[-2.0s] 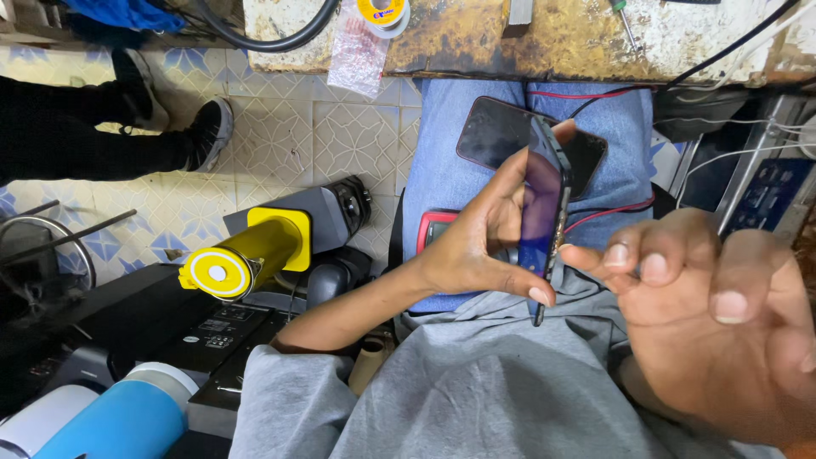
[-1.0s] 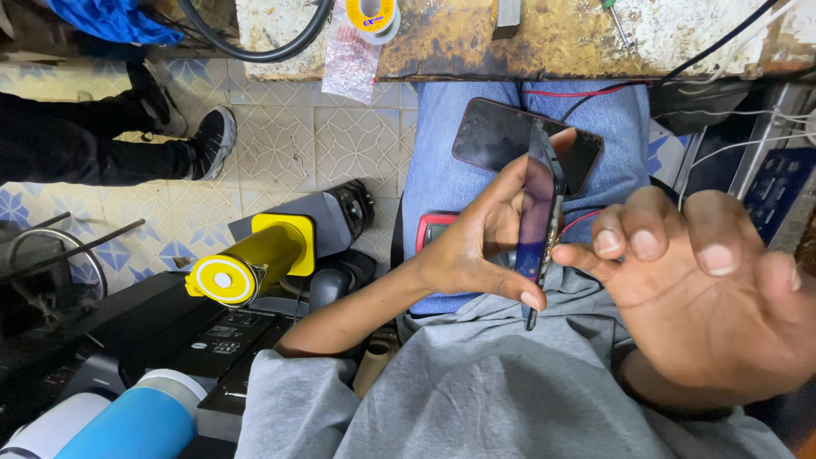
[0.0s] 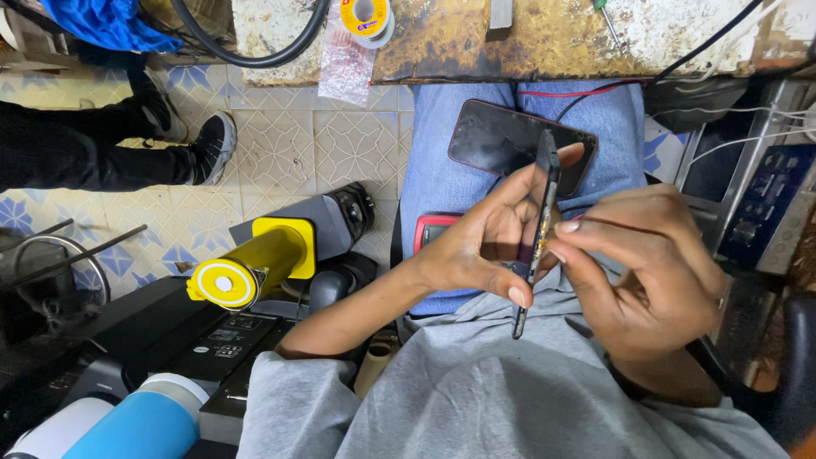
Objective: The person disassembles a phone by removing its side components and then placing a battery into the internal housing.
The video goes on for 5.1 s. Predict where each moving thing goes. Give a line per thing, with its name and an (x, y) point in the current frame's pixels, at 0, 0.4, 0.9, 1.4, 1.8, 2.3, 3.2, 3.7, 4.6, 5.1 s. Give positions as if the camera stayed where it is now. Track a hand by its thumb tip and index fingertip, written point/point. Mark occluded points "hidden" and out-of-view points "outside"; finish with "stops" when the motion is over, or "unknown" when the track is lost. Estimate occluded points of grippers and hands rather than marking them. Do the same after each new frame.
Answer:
black smartphone with exposed side edge: (537, 232) (532, 231) (537, 233) (537, 234) (540, 233) (540, 234) (530, 211) (507, 182) (532, 231) (529, 234)
left hand: (528, 300)/(575, 148) (520, 296)/(573, 150) (520, 299)/(579, 155) (518, 299)/(579, 156) (519, 294)/(582, 164) (521, 300)/(585, 164) (545, 272)/(537, 200) (535, 235)/(498, 124) (509, 297)/(568, 158) (507, 302)/(573, 160)
right hand: (554, 237)/(566, 227) (550, 233)/(555, 229) (552, 241)/(558, 239) (573, 246)/(589, 247) (588, 270)/(640, 261) (558, 251)/(584, 241) (575, 228)/(595, 225) (576, 197)/(584, 193) (565, 229)/(571, 240) (559, 246)/(567, 257)

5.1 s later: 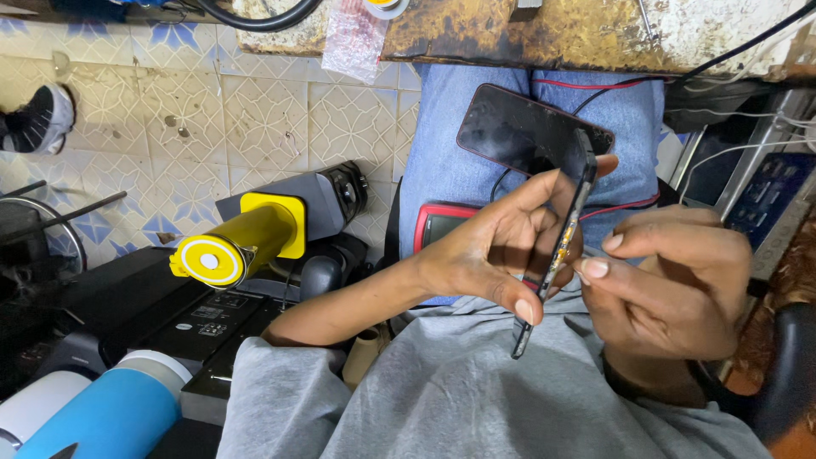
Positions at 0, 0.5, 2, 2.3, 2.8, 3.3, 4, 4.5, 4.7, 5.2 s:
left hand: (535, 317)/(608, 163) (537, 323)/(606, 165) (549, 320)/(577, 234) (545, 319)/(610, 199) (545, 320)/(602, 217) (549, 320)/(589, 232) (548, 316)/(582, 223) (546, 319)/(611, 163) stops
right hand: (586, 256)/(595, 268) (616, 332)/(613, 295) (588, 261)/(628, 283) (584, 260)/(611, 277) (590, 264)/(621, 286) (598, 273)/(637, 296) (599, 311)/(630, 313) (581, 256)/(598, 253) (587, 255)/(611, 243) (586, 253)/(600, 241)

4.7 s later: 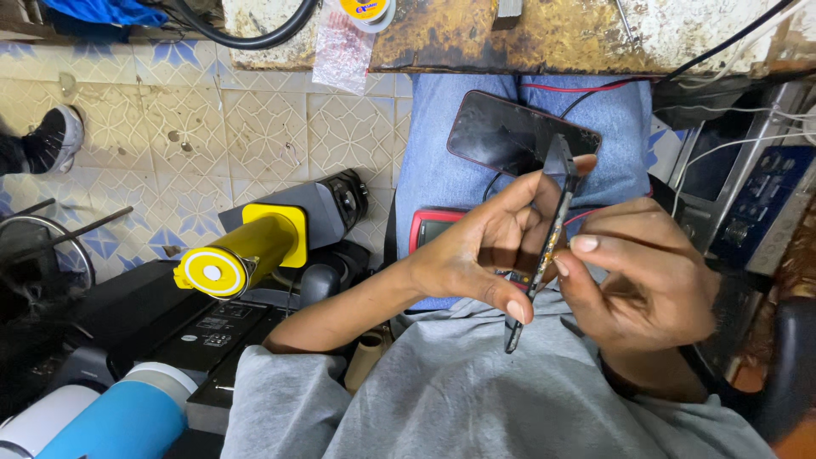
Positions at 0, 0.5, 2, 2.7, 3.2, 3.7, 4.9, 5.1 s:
black smartphone with exposed side edge: (544, 240) (544, 239) (540, 214) (544, 220) (544, 219) (536, 204) stops
left hand: (524, 313)/(584, 163) (528, 316)/(588, 165) (540, 298)/(556, 177) (540, 302)/(566, 141) (541, 304)/(566, 169) (548, 291)/(540, 127) (551, 288)/(526, 121) (553, 286)/(523, 117)
right hand: (566, 254)/(587, 241) (564, 252)/(576, 240) (736, 297)/(708, 285) (732, 278)/(707, 271) (723, 274)/(703, 271) (631, 262)/(633, 250) (572, 236)/(574, 234) (576, 239)/(577, 236)

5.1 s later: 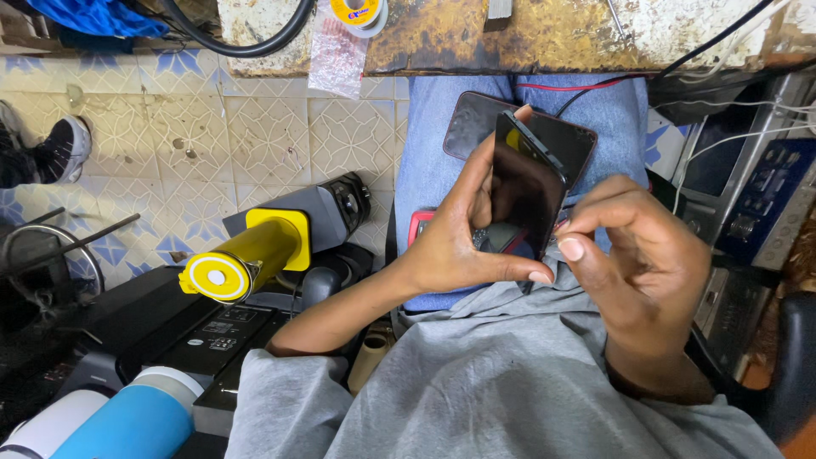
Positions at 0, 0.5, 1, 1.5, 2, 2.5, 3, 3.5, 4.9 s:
black smartphone with exposed side edge: (527, 199) (527, 199) (529, 201) (530, 200) (529, 200) (537, 210) (544, 239) (545, 246) (545, 245)
left hand: (546, 283)/(514, 116) (545, 287)/(509, 124) (546, 286)/(520, 121) (546, 284)/(521, 118) (547, 283)/(522, 118) (544, 288)/(538, 135) (521, 300)/(584, 198) (515, 305)/(585, 196) (515, 305)/(583, 194)
right hand: (567, 236)/(569, 233) (583, 233)/(568, 229) (576, 235)/(575, 230) (578, 228)/(568, 225) (574, 231)/(573, 234) (580, 240)/(575, 233) (577, 258)/(602, 242) (577, 274)/(588, 268) (576, 270)/(586, 263)

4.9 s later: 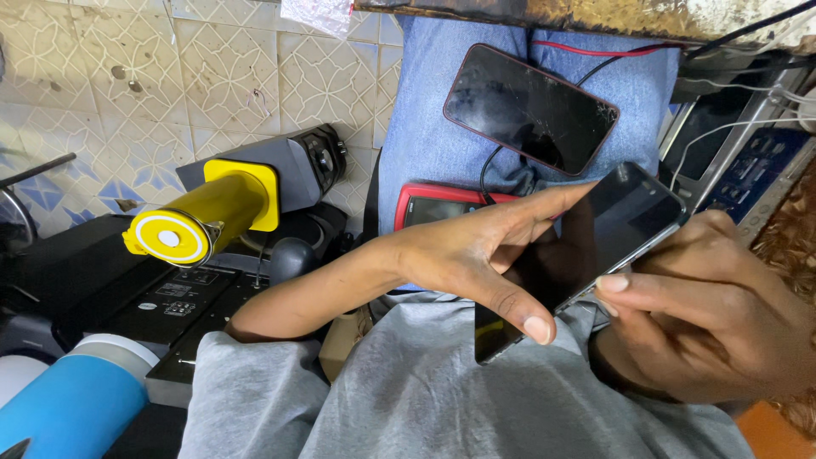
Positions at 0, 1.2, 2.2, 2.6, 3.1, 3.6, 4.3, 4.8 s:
left hand: (541, 332)/(621, 195) (543, 333)/(619, 198) (546, 331)/(619, 197) (545, 333)/(624, 198) (546, 332)/(623, 199) (545, 327)/(618, 197) (550, 315)/(612, 192) (547, 312)/(607, 187)
right hand: (605, 284)/(622, 281) (605, 281)/(615, 273) (610, 278)/(620, 267) (610, 279)/(621, 270) (609, 275)/(624, 266) (630, 314)/(641, 293) (598, 277)/(608, 279) (599, 278)/(608, 279)

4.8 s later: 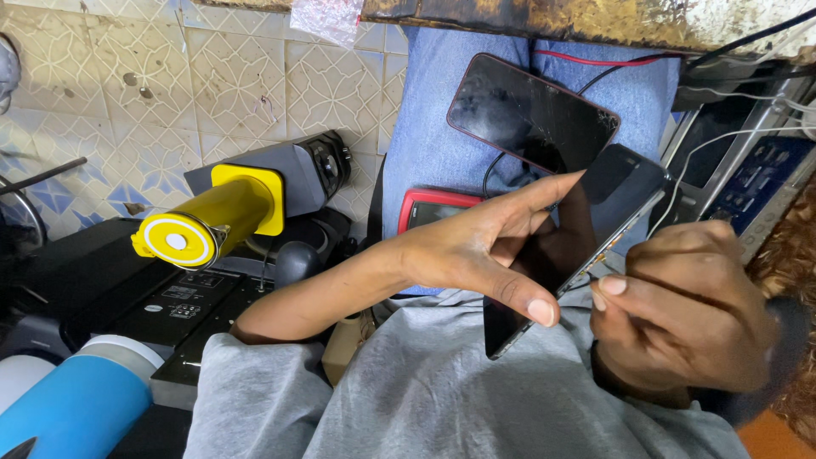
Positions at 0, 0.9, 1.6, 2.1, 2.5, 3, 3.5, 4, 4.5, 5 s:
black smartphone with exposed side edge: (575, 245) (573, 245) (573, 245) (573, 244) (559, 230) (562, 125) outside outside outside outside
left hand: (548, 313)/(607, 191) (546, 312)/(609, 192) (547, 314)/(610, 196) (547, 308)/(608, 214) (532, 288)/(604, 183) (501, 117)/(551, 83) outside outside outside (527, 7)/outside
right hand: (599, 280)/(608, 282) (591, 281)/(605, 278) (593, 283)/(603, 280) (599, 315)/(650, 278) (648, 167)/(596, 121) (631, 105)/(641, 74) outside outside outside outside

